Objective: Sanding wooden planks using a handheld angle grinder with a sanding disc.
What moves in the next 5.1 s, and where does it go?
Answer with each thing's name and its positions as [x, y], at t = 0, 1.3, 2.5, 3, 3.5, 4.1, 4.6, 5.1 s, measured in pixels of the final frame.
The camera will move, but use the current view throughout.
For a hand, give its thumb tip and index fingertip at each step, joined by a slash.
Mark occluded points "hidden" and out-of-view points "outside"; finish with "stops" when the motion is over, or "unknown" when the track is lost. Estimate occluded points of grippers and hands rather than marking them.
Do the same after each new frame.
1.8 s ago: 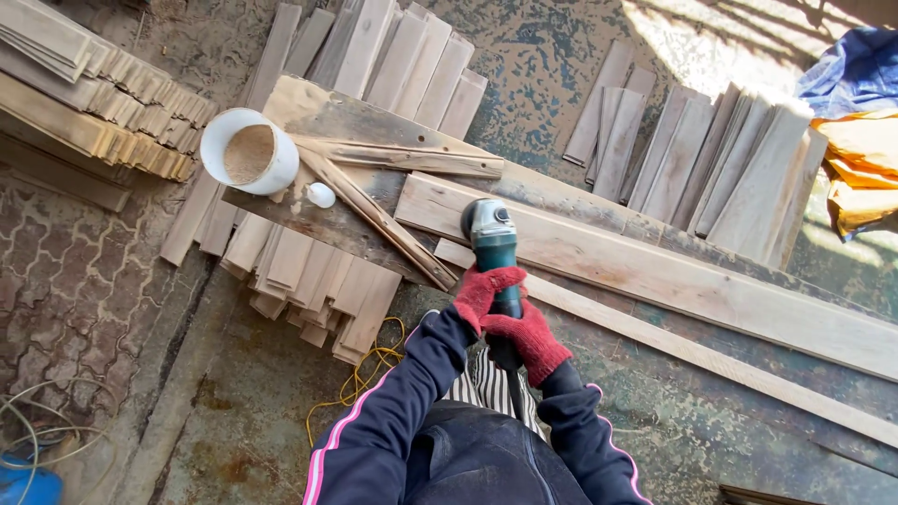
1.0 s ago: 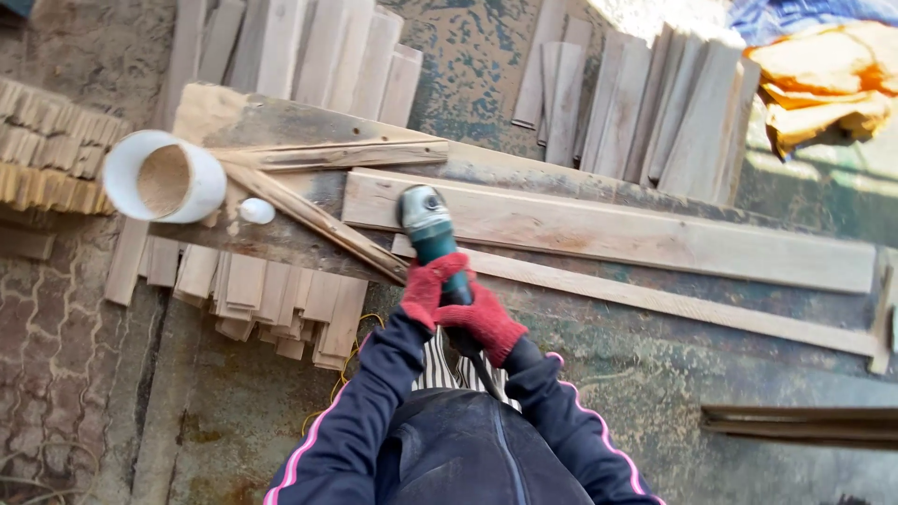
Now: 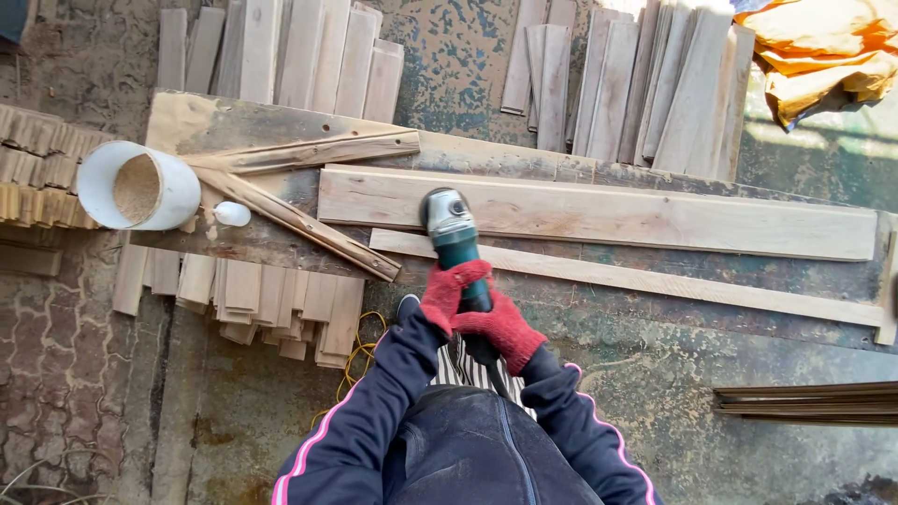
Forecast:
teal angle grinder: [459, 258] [581, 267] [538, 265] [528, 265] [470, 249] [560, 258] [556, 255] [428, 257]
wide pale wooden plank: [592, 216] [592, 216] [592, 216] [592, 216] [592, 216] [592, 216] [592, 216] [582, 186]
left hand: [484, 271]/[478, 260] [607, 286]/[589, 269] [562, 276]/[547, 262] [555, 276]/[541, 262] [501, 255]/[483, 246] [584, 272]/[572, 259] [580, 272]/[569, 262] [452, 287]/[455, 248]
right hand: [445, 325]/[463, 308] [552, 326]/[565, 317] [519, 326]/[532, 318] [512, 325]/[526, 315] [466, 313]/[480, 303] [554, 314]/[546, 311] [544, 316]/[540, 312] [597, 193]/[631, 164]

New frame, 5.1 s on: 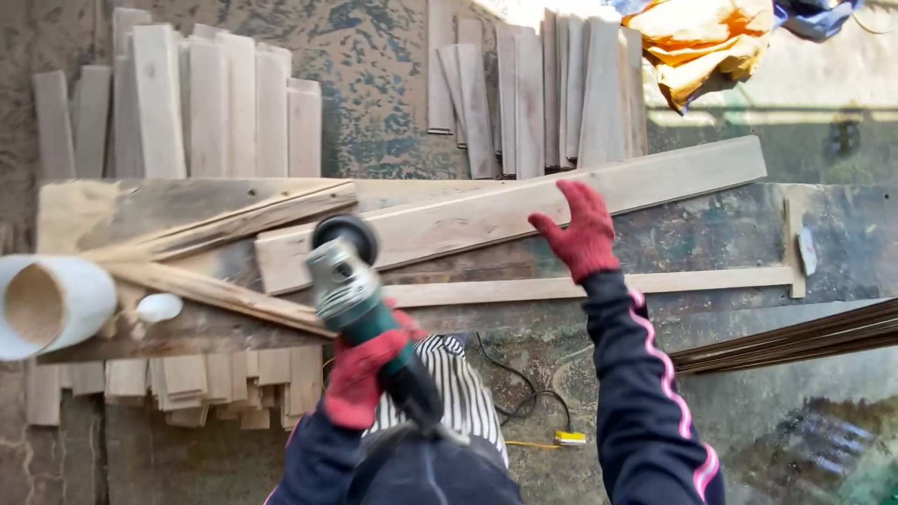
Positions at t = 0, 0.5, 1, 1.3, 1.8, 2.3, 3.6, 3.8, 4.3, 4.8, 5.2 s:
teal angle grinder: [365, 320] [375, 323] [474, 288] [480, 286] [476, 279] [447, 283] [479, 283] [479, 282] [335, 270] [443, 279] [359, 274]
wide pale wooden plank: [516, 209] [546, 241] [573, 245] [549, 241] stops
left hand: [395, 351]/[393, 302] [413, 339]/[394, 302] [511, 293]/[490, 268] [535, 272]/[481, 272] [506, 292]/[490, 278] [472, 303]/[462, 285] [504, 286]/[490, 276] [505, 289]/[488, 274] [361, 261]/[355, 260] [473, 281]/[462, 267] [383, 263]/[375, 260]
right hand: [531, 216]/[560, 182] [543, 243]/[582, 207] [549, 239]/[584, 216] [558, 245]/[577, 220] [481, 350]/[487, 326] [440, 357]/[448, 329] [455, 345]/[477, 330] [447, 349]/[472, 334] [320, 351]/[345, 315] [401, 349]/[429, 332] [329, 352]/[359, 315]

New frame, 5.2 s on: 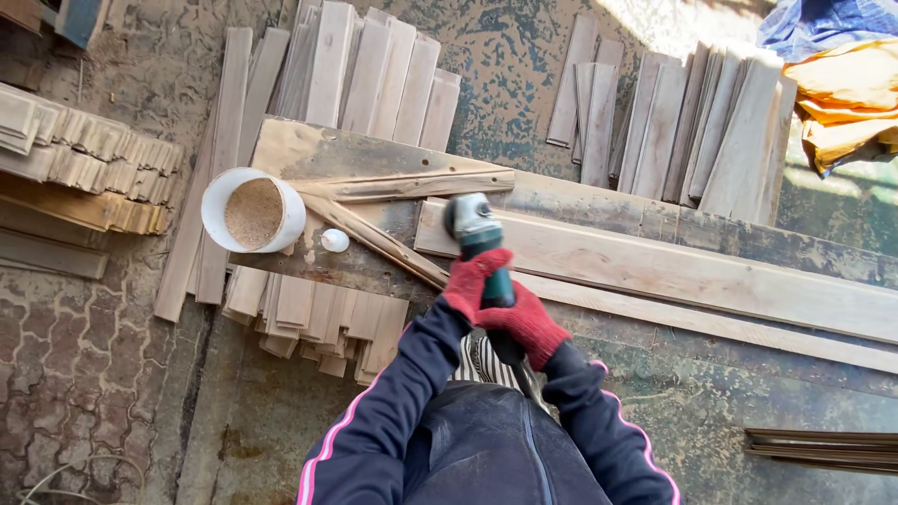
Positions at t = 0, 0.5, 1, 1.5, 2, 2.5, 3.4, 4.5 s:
teal angle grinder: [484, 260] [549, 268] [601, 286] [466, 248] [526, 253] [568, 282] [566, 268] [610, 282]
left hand: [504, 255]/[490, 251] [571, 269]/[555, 260] [629, 292]/[607, 278] [491, 238]/[474, 236] [547, 255]/[540, 246] [602, 291]/[576, 278] [568, 259]/[575, 269] [626, 284]/[601, 275]
right hand: [459, 323]/[481, 297] [520, 327]/[539, 309] [565, 338]/[584, 332] [450, 311]/[470, 286] [501, 316]/[519, 297] [539, 341]/[558, 327] [540, 323]/[554, 304] [600, 337]/[607, 320]

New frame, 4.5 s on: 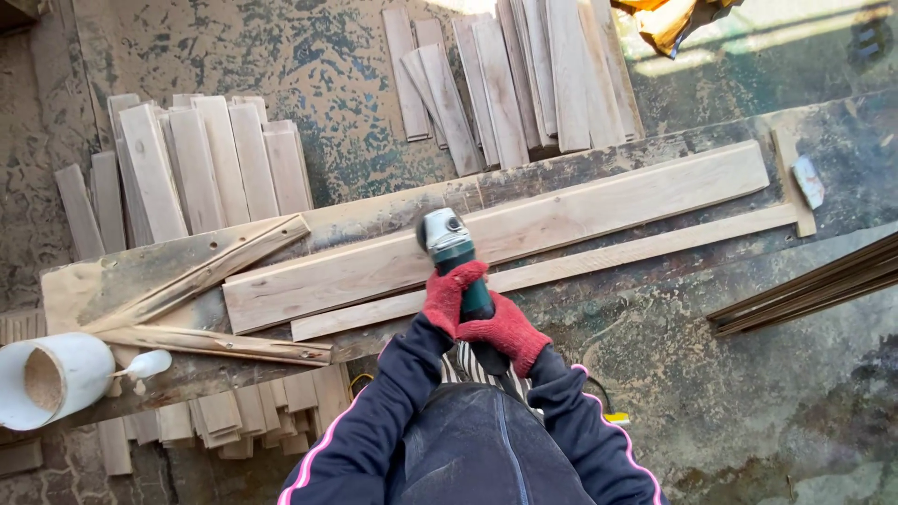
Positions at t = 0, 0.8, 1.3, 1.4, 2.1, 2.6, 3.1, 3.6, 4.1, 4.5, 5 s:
teal angle grinder: [460, 272] [493, 267] [471, 275] [450, 281] [542, 265] [445, 281] [497, 266] [486, 265] [402, 290] [481, 269] [537, 262]
left hand: [484, 265]/[468, 262] [516, 263]/[506, 258] [497, 268]/[481, 263] [471, 270]/[456, 268] [572, 260]/[548, 252] [467, 269]/[453, 267] [527, 260]/[508, 251] [511, 258]/[491, 253] [417, 272]/[403, 280] [503, 260]/[482, 259] [562, 253]/[536, 250]
right hand: [447, 338]/[464, 313] [488, 333]/[498, 308] [468, 345]/[480, 317] [453, 351]/[462, 319] [519, 320]/[536, 308] [444, 347]/[457, 318] [487, 327]/[499, 307] [479, 330]/[492, 310] [417, 358]/[423, 322] [483, 338]/[493, 312] [529, 327]/[543, 309]

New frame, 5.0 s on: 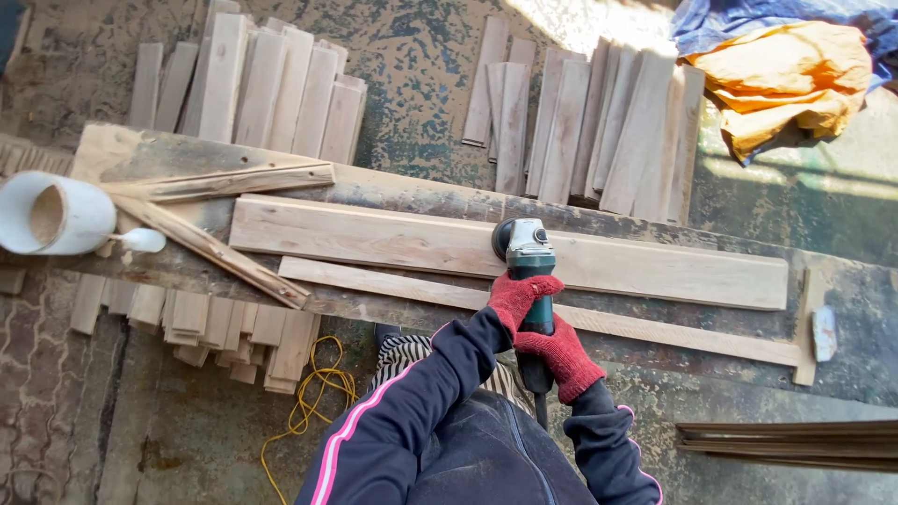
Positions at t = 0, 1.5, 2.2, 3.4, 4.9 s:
teal angle grinder: [530, 283] [484, 279] [430, 272] [520, 271] [469, 286]
wide pale wooden plank: [511, 252] [511, 252] [511, 252] [450, 241] [452, 240]
left hand: [557, 283]/[535, 273] [509, 285]/[497, 276] [453, 282]/[439, 274] [364, 219]/[364, 204] [369, 220]/[372, 207]
right hand: [499, 341]/[519, 330] [447, 331]/[471, 319] [400, 319]/[422, 306] [483, 287]/[509, 278] [434, 311]/[462, 288]

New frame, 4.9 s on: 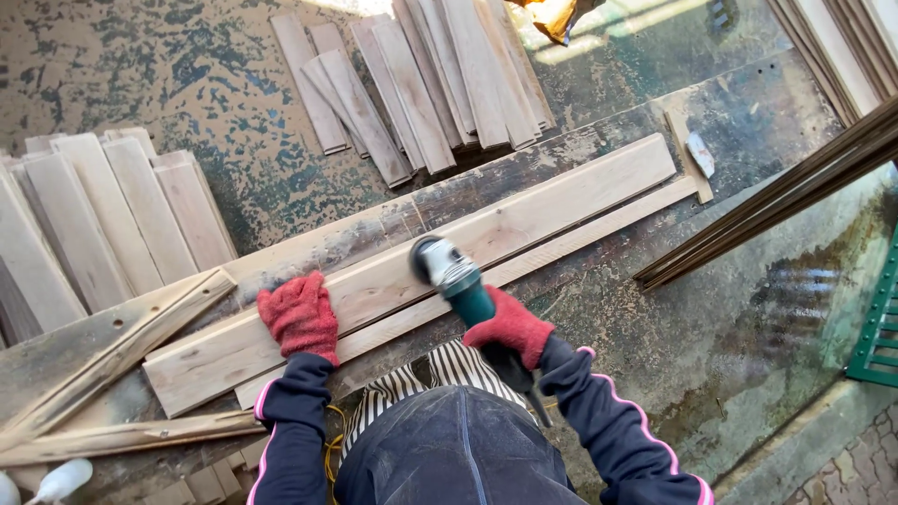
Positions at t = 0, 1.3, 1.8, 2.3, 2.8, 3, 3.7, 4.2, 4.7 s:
teal angle grinder: [470, 302] [492, 308] [517, 284] [469, 292] [448, 290] [424, 306] [389, 319] [398, 314] [335, 334]
left hand: [327, 290]/[321, 276] [328, 286]/[322, 271] [327, 288]/[320, 274] [326, 284]/[320, 269] [333, 289]/[324, 275] [331, 309]/[283, 287] [256, 369]/[255, 331] [260, 362]/[259, 325] [258, 361]/[247, 326]
right hand: [456, 345]/[461, 305] [473, 353]/[484, 312] [498, 325]/[508, 288] [448, 336]/[459, 295] [430, 326]/[444, 292] [402, 353]/[419, 312] [378, 368]/[387, 321] [383, 359]/[397, 318] [326, 386]/[335, 329]

